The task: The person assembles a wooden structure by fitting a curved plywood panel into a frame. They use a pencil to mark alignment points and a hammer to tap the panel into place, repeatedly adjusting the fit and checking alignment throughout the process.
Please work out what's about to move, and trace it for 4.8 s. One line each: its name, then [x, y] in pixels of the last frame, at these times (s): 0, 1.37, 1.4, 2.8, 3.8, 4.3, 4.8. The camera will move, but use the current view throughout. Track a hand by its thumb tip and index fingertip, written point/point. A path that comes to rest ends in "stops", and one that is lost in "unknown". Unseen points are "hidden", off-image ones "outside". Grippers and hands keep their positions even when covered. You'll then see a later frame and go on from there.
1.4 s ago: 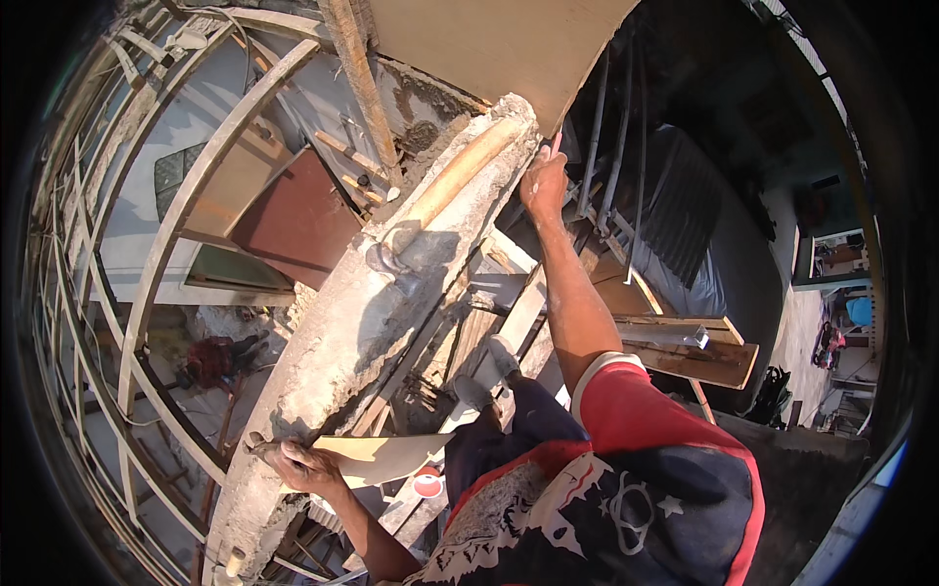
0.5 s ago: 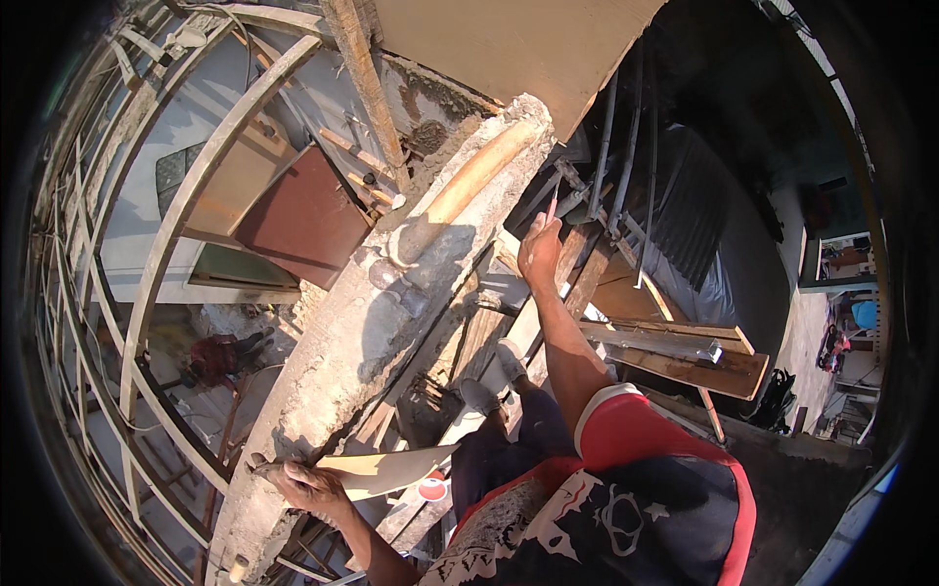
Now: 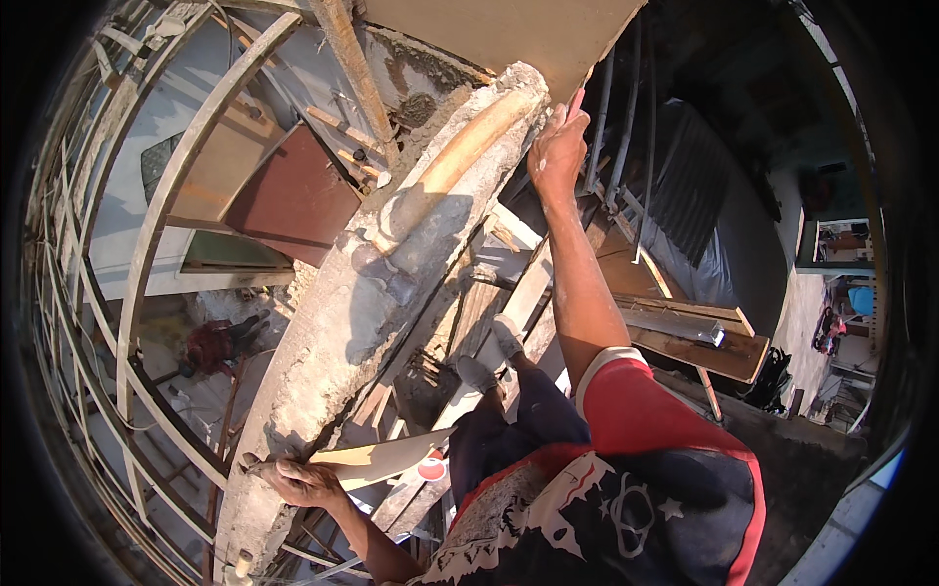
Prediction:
red utility knife: [575, 103] [529, 194] [534, 194] [558, 157] [552, 148] [543, 196] [562, 115]
right hand: [555, 112]/[565, 123] [519, 192]/[523, 204] [522, 193]/[527, 204] [541, 163]/[545, 174] [537, 155]/[542, 168] [528, 191]/[534, 203] [543, 122]/[548, 136]

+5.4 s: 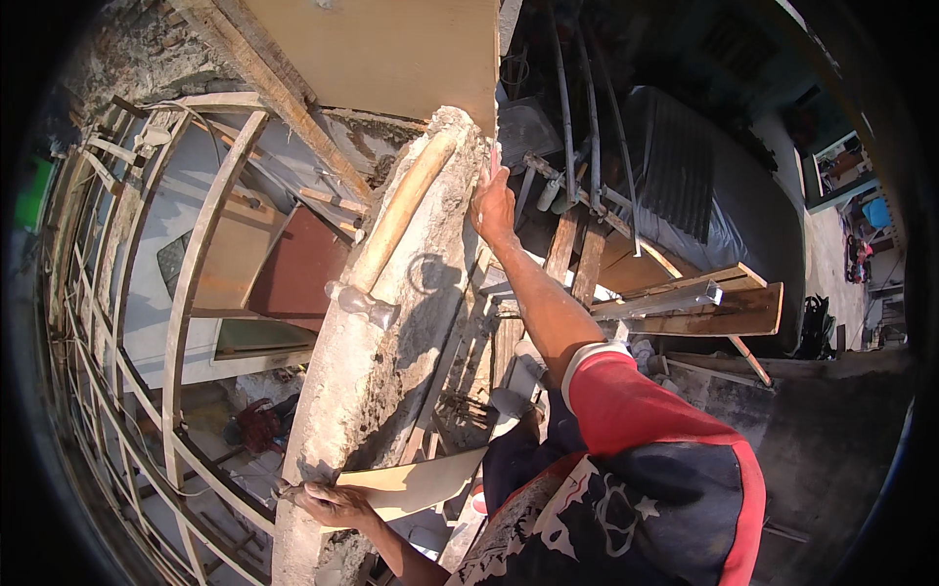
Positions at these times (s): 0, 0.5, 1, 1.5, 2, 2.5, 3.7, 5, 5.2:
red utility knife: [494, 158] [502, 157] [503, 161] [502, 204] [502, 43] [496, 50] [502, 159] [314, 450] [312, 447]
small plywood panel: [412, 485] [404, 485] [405, 484] [412, 485] [410, 487] [412, 491] [410, 490] [434, 583] [439, 584]
metal pincers: [291, 494] [296, 490] [295, 491] [294, 489] [285, 481] [288, 484] [295, 480] outside outside
left hand: [308, 484]/[320, 488] [314, 483]/[326, 487] [312, 486]/[327, 491] [310, 485]/[323, 489] [311, 477]/[317, 476] [310, 475]/[317, 477] [310, 472]/[317, 474] outside/[365, 583] outside/[359, 582]
right hand: [482, 178]/[498, 178] [493, 179]/[505, 182] [488, 177]/[500, 183] [494, 208]/[503, 214] [484, 65]/[497, 74] [476, 74]/[491, 78] [487, 180]/[505, 180] [331, 441]/[306, 426] [330, 442]/[303, 425]

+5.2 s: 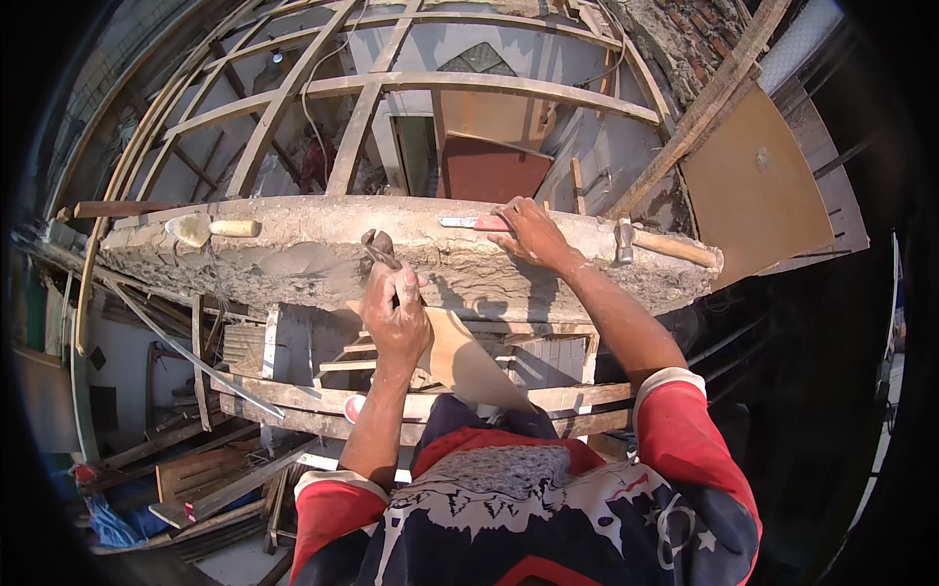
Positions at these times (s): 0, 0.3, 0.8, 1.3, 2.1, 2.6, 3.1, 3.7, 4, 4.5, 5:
small plywood panel: [465, 362] [496, 359] [637, 306] [778, 293] [774, 258] [771, 275] [772, 270] [786, 245] [794, 256] [796, 260] [815, 258]
metal pincers: [383, 256] [414, 239] [683, 192] [810, 284] [746, 261] [666, 327] [686, 343] [797, 286] [809, 290] [811, 263] [796, 262]
left hand: [406, 270]/[412, 284] [441, 257]/[443, 275] [678, 189]/[673, 208] [819, 297]/[804, 287] [755, 276]/[743, 285] [680, 334]/[672, 338] [700, 352]/[693, 357] [798, 309]/[791, 307] [812, 309]/[799, 306] [817, 281]/[801, 279] [812, 289]/[801, 288]
right hand: [497, 238]/[501, 212] [525, 269]/[520, 237] [674, 357]/[683, 342] [806, 300]/[802, 295] [802, 266]/[798, 259] [802, 269]/[790, 264] [798, 274]/[787, 266] [787, 258]/[787, 261] [785, 254]/[791, 261] [784, 273]/[790, 275] [774, 288]/[776, 277]

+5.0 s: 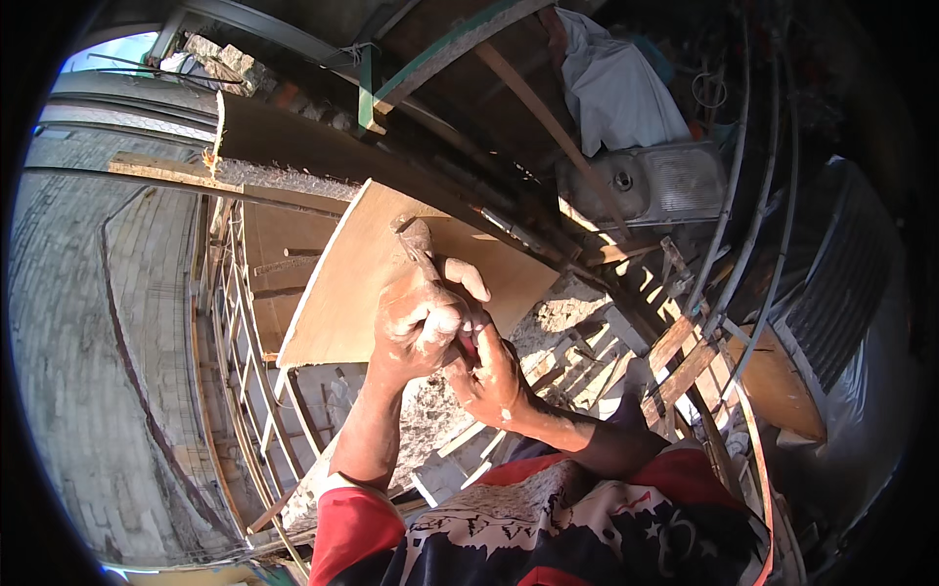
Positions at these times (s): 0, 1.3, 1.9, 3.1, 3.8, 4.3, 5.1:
small plywood panel: [384, 278] [388, 296] [410, 280] [452, 259] [442, 305] [440, 305] [483, 267]
metal pincers: [430, 271] [583, 236] [567, 248] [578, 269] [571, 290] [573, 291] [592, 274]
left hand: [460, 310]/[460, 321] [485, 294]/[484, 292] [474, 263]/[494, 260] [410, 268]/[379, 228] [411, 261]/[364, 229] [403, 266]/[362, 239] [448, 228]/[431, 220]
right hand: [449, 354]/[462, 308] [528, 273]/[526, 233] [501, 266]/[519, 231] [554, 266]/[557, 258] [549, 296]/[552, 287] [550, 296]/[555, 286] [574, 280]/[561, 269]

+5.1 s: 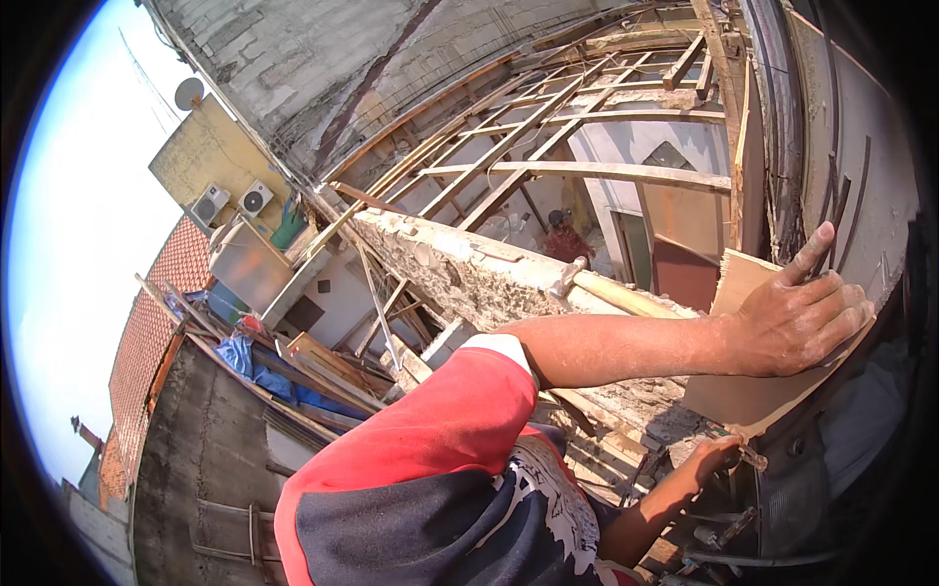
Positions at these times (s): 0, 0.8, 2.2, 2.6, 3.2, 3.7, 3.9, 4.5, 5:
small plywood panel: [756, 352] [783, 373] [803, 421] [811, 430] [804, 418] [762, 368] [755, 347] [734, 340] [729, 345]
metal pincers: [742, 454] hidden hidden hidden hidden [759, 456] [748, 442] [732, 439] [730, 442]
left hand: [841, 325]/[851, 309] [838, 349]/[864, 310] [875, 378]/[887, 327] [883, 385]/[895, 341] [856, 354]/[876, 307] [829, 333]/[856, 304] [830, 330]/[850, 293] [816, 328]/[839, 297] [802, 330]/[834, 304]
right hand: [733, 439]/[743, 422] [739, 439]/[747, 438] [736, 498]/[744, 497] [731, 520]/[739, 519] [734, 489]/[740, 488] [723, 439]/[732, 441] [719, 422]/[729, 429] [721, 431]/[723, 422] [713, 424]/[718, 427]

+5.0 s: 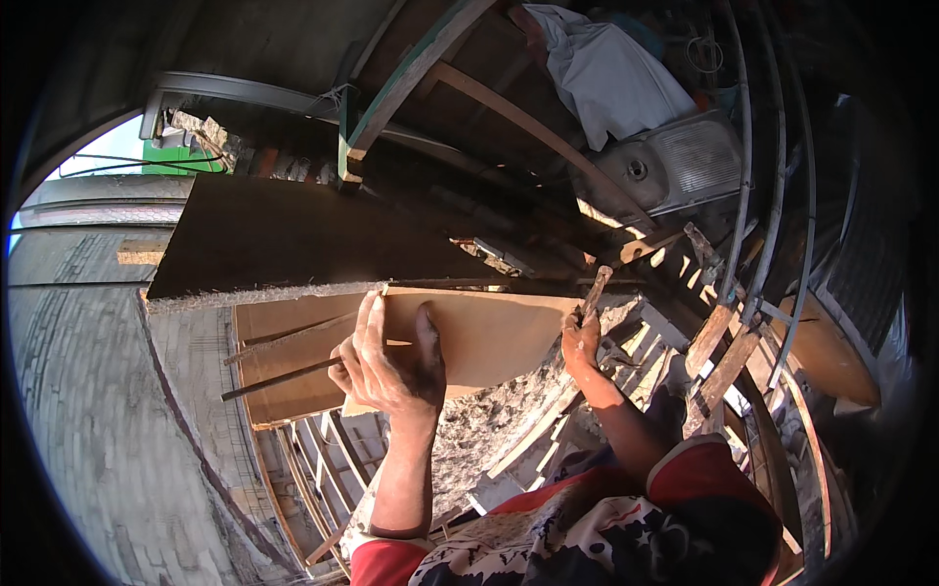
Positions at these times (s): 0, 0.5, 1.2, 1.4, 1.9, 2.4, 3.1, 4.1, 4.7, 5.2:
small plywood panel: [462, 337] [463, 334] [447, 353] [446, 353] [444, 353] [448, 352] [446, 353] [437, 381] [432, 379] [443, 365]
metal pincers: [593, 296] [596, 294] [529, 237] [492, 227] [490, 246] [483, 318] [482, 320] [586, 270] [531, 284] [484, 293]
left hand: [416, 313]/[376, 295] [421, 305]/[381, 294] [410, 303]/[393, 299] [408, 300]/[391, 297] [410, 298]/[400, 293] [407, 297]/[399, 292] [408, 299]/[400, 293] [425, 302]/[388, 299] [417, 306]/[375, 292] [416, 304]/[349, 279]
right hand: [569, 317]/[575, 309] [573, 314]/[579, 308] [465, 301]/[496, 247] [427, 297]/[460, 239] [453, 310]/[462, 273] [501, 359]/[501, 316] [498, 358]/[502, 323] [570, 293]/[585, 246] [519, 341]/[531, 300] [485, 352]/[506, 326]

